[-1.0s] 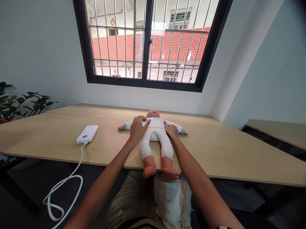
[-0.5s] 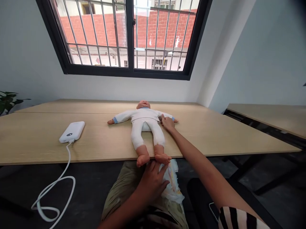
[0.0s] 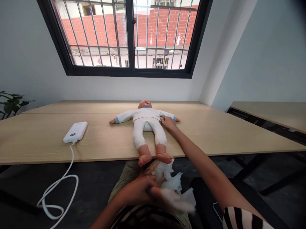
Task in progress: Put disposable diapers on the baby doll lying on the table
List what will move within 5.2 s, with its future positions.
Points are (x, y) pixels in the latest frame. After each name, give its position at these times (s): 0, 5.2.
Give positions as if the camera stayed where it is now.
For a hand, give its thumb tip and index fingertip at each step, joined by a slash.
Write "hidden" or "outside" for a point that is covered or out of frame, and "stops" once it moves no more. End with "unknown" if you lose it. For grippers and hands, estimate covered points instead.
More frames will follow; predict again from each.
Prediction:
white disposable diaper: (171, 189) (151, 142)
left hand: (163, 201)/(163, 201) (148, 79)/(155, 86)

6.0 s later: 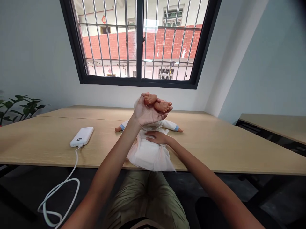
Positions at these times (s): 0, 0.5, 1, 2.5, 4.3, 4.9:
white disposable diaper: (150, 151) (150, 152) (147, 145) (152, 133) (151, 132) (155, 136)
left hand: (150, 92)/(157, 99) (147, 93)/(155, 103) (142, 154)/(153, 156) (124, 150)/(124, 149) (146, 120)/(146, 119) (160, 144)/(166, 133)
right hand: (147, 139)/(146, 134) (147, 138)/(150, 132) (156, 137)/(153, 137) (161, 139)/(164, 144) unknown

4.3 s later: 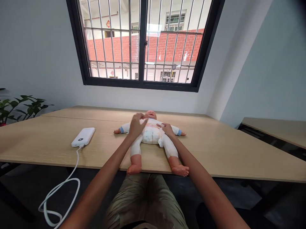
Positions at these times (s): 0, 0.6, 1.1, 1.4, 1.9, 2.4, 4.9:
left hand: (148, 121)/(147, 120) (161, 146)/(167, 135) (160, 142)/(165, 135) (161, 144)/(166, 135) (165, 148)/(167, 135) (164, 147)/(167, 133) (130, 135)/(130, 133)

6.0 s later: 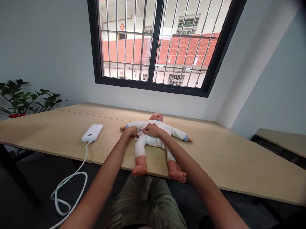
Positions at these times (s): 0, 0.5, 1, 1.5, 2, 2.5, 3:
left hand: (138, 137)/(137, 133) (142, 131)/(140, 129) (142, 129)/(140, 124) (144, 127)/(142, 122) (153, 127)/(149, 125) (152, 130)/(153, 130) (153, 128)/(152, 129)
right hand: (144, 131)/(143, 135) (143, 131)/(140, 128) (145, 126)/(145, 127) (148, 126)/(146, 123) (158, 115)/(154, 118) (161, 113)/(154, 118) (180, 113)/(178, 115)

